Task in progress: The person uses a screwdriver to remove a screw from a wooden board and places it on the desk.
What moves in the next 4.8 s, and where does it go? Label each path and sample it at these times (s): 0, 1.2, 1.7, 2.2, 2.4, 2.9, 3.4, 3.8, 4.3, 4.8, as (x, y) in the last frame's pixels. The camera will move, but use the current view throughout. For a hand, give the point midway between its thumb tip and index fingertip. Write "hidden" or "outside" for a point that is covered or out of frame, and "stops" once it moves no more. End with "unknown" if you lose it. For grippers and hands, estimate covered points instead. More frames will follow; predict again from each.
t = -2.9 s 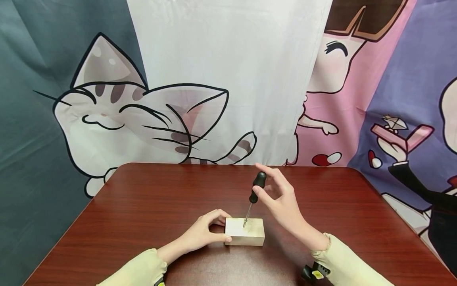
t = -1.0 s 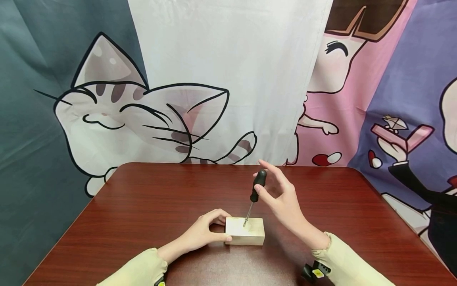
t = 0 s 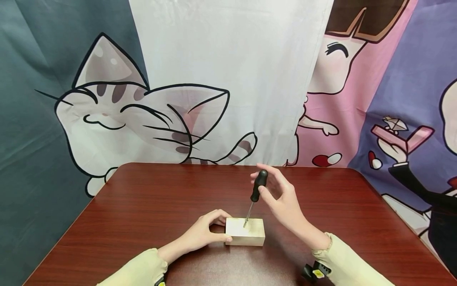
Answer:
black-handled screwdriver: (256, 195) (257, 193) (265, 186) (283, 198) (291, 203) (302, 212) (305, 222) (303, 229) (305, 235) (305, 237)
right hand: (256, 178) (260, 178) (273, 185) (292, 199) (300, 204) (312, 214) (312, 226) (309, 238) (308, 245) (309, 249)

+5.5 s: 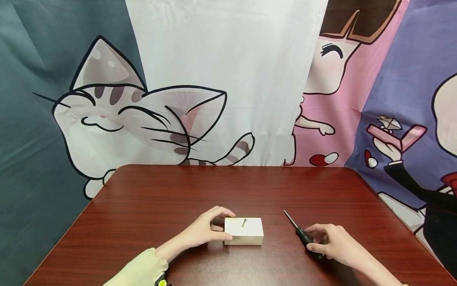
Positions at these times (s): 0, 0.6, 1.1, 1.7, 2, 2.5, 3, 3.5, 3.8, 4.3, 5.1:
left hand: (233, 227) (245, 220) (247, 227) stops

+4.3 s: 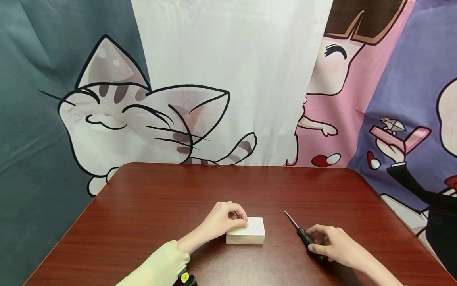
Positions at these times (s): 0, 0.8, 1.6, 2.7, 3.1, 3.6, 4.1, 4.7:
small metal screw: hidden hidden hidden (220, 214) (210, 214) (198, 215) (189, 217) (189, 219)
left hand: (247, 224) (247, 223) (246, 220) (223, 216) (212, 215) (199, 216) (189, 220) (188, 221)

